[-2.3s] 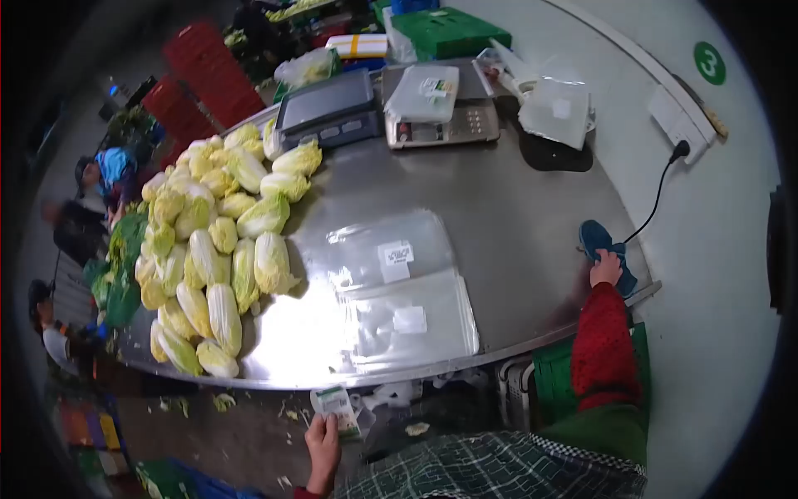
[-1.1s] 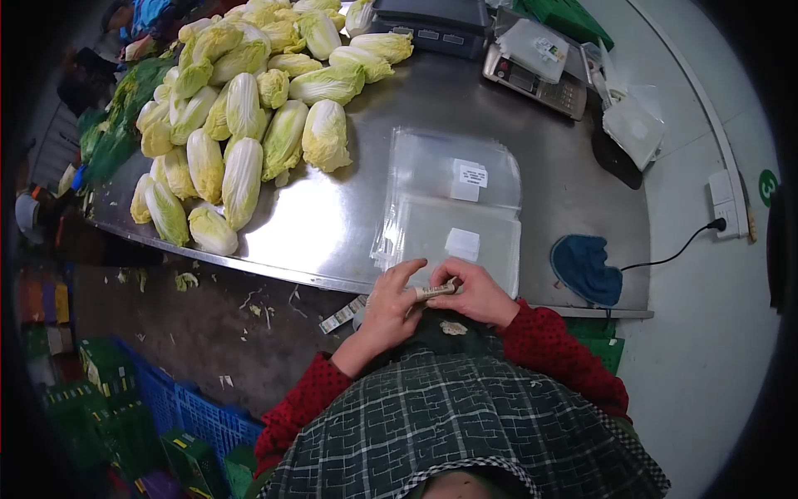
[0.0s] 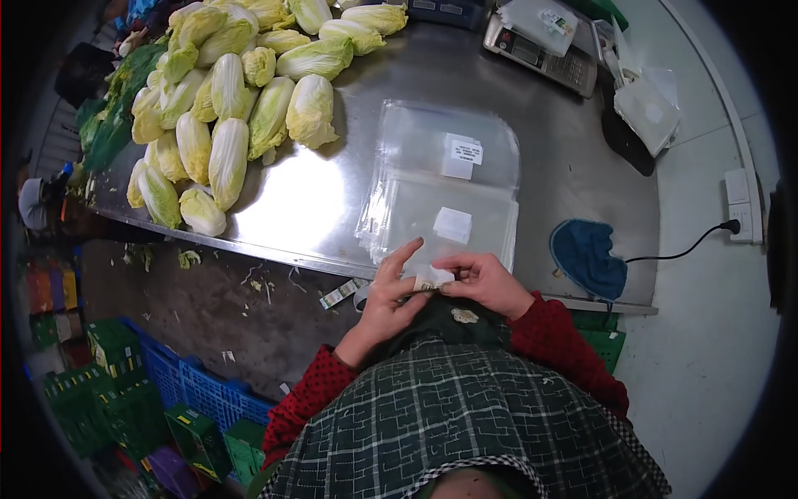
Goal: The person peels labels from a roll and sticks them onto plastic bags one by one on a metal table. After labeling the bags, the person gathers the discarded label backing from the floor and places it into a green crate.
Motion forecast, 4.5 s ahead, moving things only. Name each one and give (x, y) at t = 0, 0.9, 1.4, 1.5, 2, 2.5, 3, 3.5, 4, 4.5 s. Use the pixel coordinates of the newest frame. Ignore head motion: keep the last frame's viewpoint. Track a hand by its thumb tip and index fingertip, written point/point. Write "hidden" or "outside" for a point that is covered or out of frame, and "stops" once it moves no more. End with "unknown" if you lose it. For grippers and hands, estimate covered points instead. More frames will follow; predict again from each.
strip of green and white labels: (430, 279) (425, 298) (432, 295) (431, 283) (442, 284) (437, 241) (425, 281) (462, 285) (439, 246) (431, 280)
green and white label: hidden hidden hidden hidden hidden hidden (463, 187) (443, 214) hidden hidden
left hand: (427, 297)/(434, 280) (423, 289)/(415, 295) (425, 288)/(422, 290) (428, 299)/(427, 299) (426, 304)/(425, 300) (432, 256)/(434, 255) (424, 300)/(420, 299) (440, 308)/(434, 302) (429, 264)/(429, 253) (425, 298)/(423, 291)
right hand: (442, 286)/(435, 273) (437, 282)/(434, 274) (450, 267)/(444, 261) (475, 203)/(471, 193) (446, 251)/(449, 230) (456, 209)/(457, 207) (473, 179)/(475, 173) (443, 238)/(453, 234) (447, 236)/(447, 230) (447, 214)/(455, 192)

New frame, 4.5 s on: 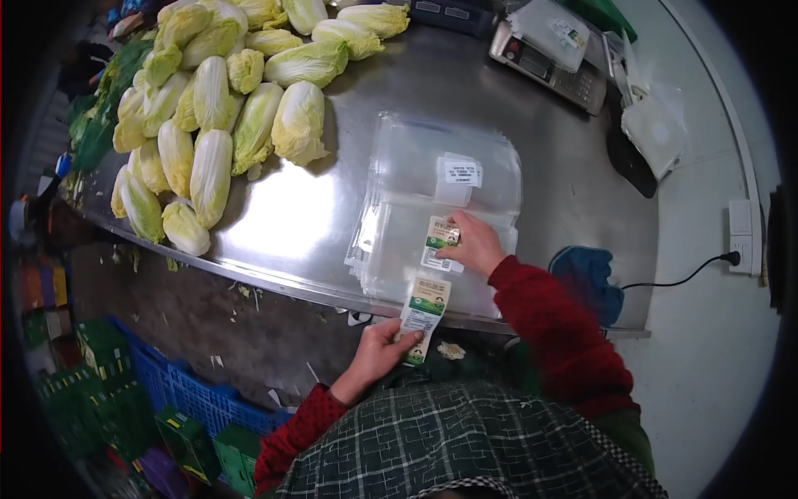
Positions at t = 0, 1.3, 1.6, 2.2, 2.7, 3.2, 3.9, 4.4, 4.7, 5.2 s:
strip of green and white labels: (424, 313) (425, 309) (415, 316) (437, 273) (417, 319) (460, 304) (425, 325) (420, 302) (419, 315) (448, 288)
left hand: (418, 333)/(416, 324) (420, 331)/(418, 327) (412, 341)/(413, 328) (423, 298)/(421, 294) (418, 334)/(417, 326) (438, 324)/(437, 314) (426, 317)/(419, 315) (417, 315)/(410, 316) (412, 339)/(412, 327) (429, 305)/(426, 299)
right hand: (444, 243)/(453, 218) (449, 226)/(457, 214) (449, 246)/(460, 223) (448, 255)/(449, 249) (454, 233)/(459, 216) (442, 262)/(448, 259) (462, 243)/(463, 236) (433, 283)/(433, 274) (438, 239)/(450, 212) (441, 251)/(447, 253)

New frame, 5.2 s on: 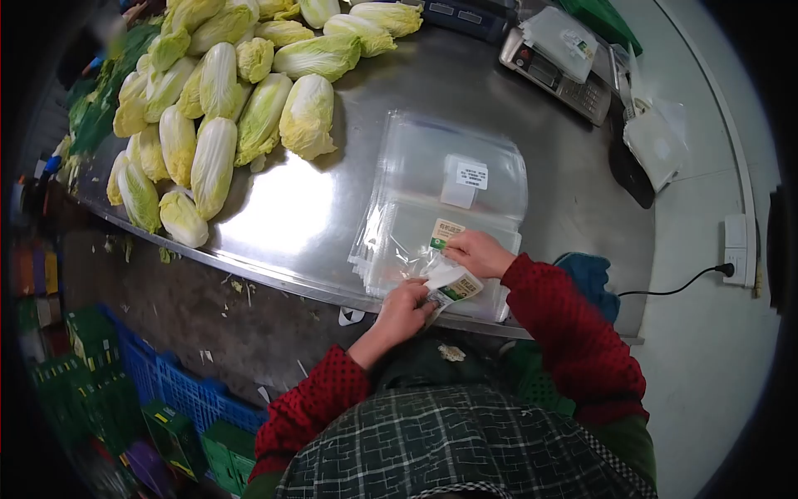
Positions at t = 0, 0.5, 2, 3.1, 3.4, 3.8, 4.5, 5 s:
strip of green and white labels: (453, 289) (477, 313) (439, 300) (443, 274) (439, 305) (422, 319) (434, 282) (414, 316)
left hand: (433, 307)/(429, 300) (451, 335)/(455, 325) (441, 307)/(441, 296) (433, 298)/(429, 292) (433, 305)/(426, 304) (424, 337)/(423, 324) (430, 289)/(423, 280) (418, 311)/(410, 309)
right hand: (447, 253)/(452, 255) (445, 252)/(450, 254) (454, 290)/(451, 281) (465, 246)/(463, 238) (453, 284)/(454, 276) (445, 243)/(455, 219) (449, 274)/(448, 264) (430, 286)/(428, 274)

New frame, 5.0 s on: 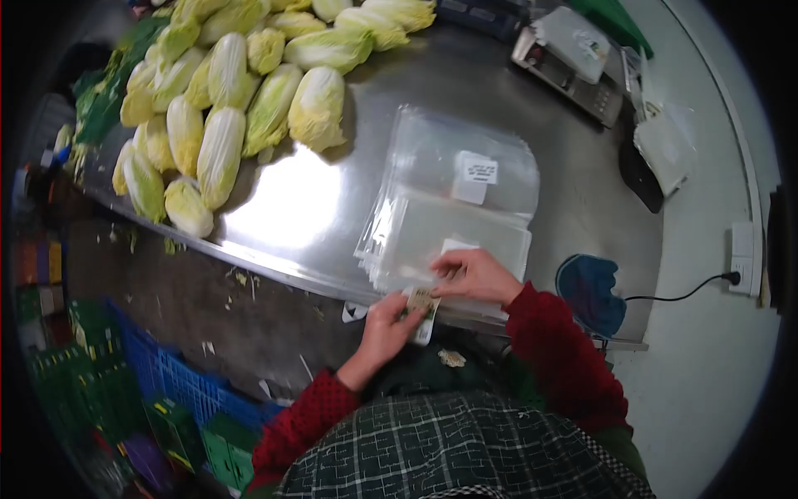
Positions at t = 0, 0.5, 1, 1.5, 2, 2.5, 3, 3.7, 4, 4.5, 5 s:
strip of green and white labels: (421, 313) (441, 312) (455, 286) (446, 287) (441, 312) (453, 271) (441, 294) (460, 289) (450, 271) (436, 306) (473, 301)
left hand: (425, 309)/(417, 307) (434, 336)/(433, 323) (443, 301)/(435, 298) (447, 282)/(442, 272) (435, 338)/(435, 325) (442, 303)/(437, 297) (438, 309)/(432, 304) (450, 306)/(444, 299) (443, 297)/(435, 296) (430, 328)/(423, 329) (444, 323)/(441, 315)
right hand: (438, 284)/(437, 271) (454, 241)/(463, 220) (467, 241)/(469, 247) (451, 283)/(452, 280) (456, 240)/(470, 211) (503, 181)/(509, 182) (466, 257)/(472, 249) (464, 240)/(467, 242) (464, 261)/(464, 256) (476, 227)/(481, 215) (454, 266)/(459, 265)

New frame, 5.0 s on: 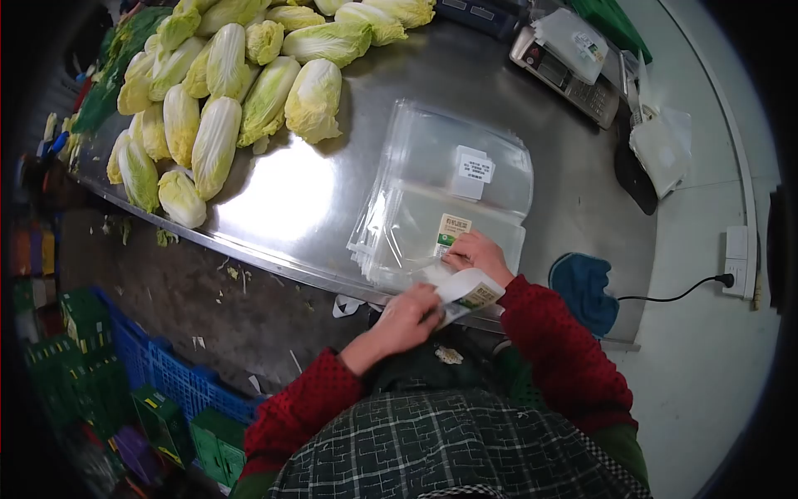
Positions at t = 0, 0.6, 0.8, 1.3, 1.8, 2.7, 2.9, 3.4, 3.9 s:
strip of green and white labels: (466, 296) (446, 295) (437, 289) (418, 304) (454, 312) (441, 274) (438, 296) (437, 302) (451, 267)
left hand: (437, 317)/(434, 309) (441, 287)/(433, 282) (423, 320)/(419, 314) (418, 323)/(420, 310) (444, 335)/(444, 321) (444, 278)/(445, 263) (438, 294)/(434, 290) (431, 326)/(432, 314) (442, 292)/(441, 283)
right hand: (447, 261)/(453, 260) (448, 282)/(448, 274) (472, 233)/(473, 228) (458, 229)/(457, 221) (447, 266)/(453, 254) (452, 274)/(450, 262) (458, 270)/(455, 258) (449, 264)/(455, 243) (526, 149)/(524, 148)

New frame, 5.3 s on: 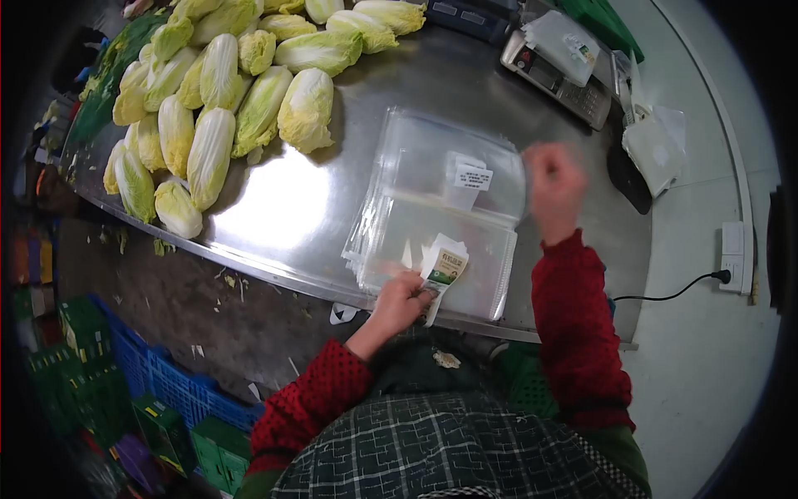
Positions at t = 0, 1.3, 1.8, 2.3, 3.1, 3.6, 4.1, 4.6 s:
strip of green and white labels: (441, 271) (417, 315) (451, 296) (471, 295) (434, 305) (429, 315) (434, 275) (418, 311)
green and white label: hidden (458, 234) (444, 240) (443, 243) hidden hidden hidden hidden
left hand: (433, 298)/(429, 294) (407, 334)/(399, 339) (426, 327)/(429, 313) (436, 315)/(439, 303) (436, 303)/(427, 307) (422, 339)/(422, 326) (424, 301)/(421, 295) (405, 329)/(401, 328)
right hand: (531, 156)/(526, 160) (466, 216)/(471, 205) (442, 267)/(449, 262) (448, 250)/(453, 255) (451, 281)/(448, 270) (440, 276)/(445, 250) (452, 257)/(454, 245) (464, 233)/(463, 230)

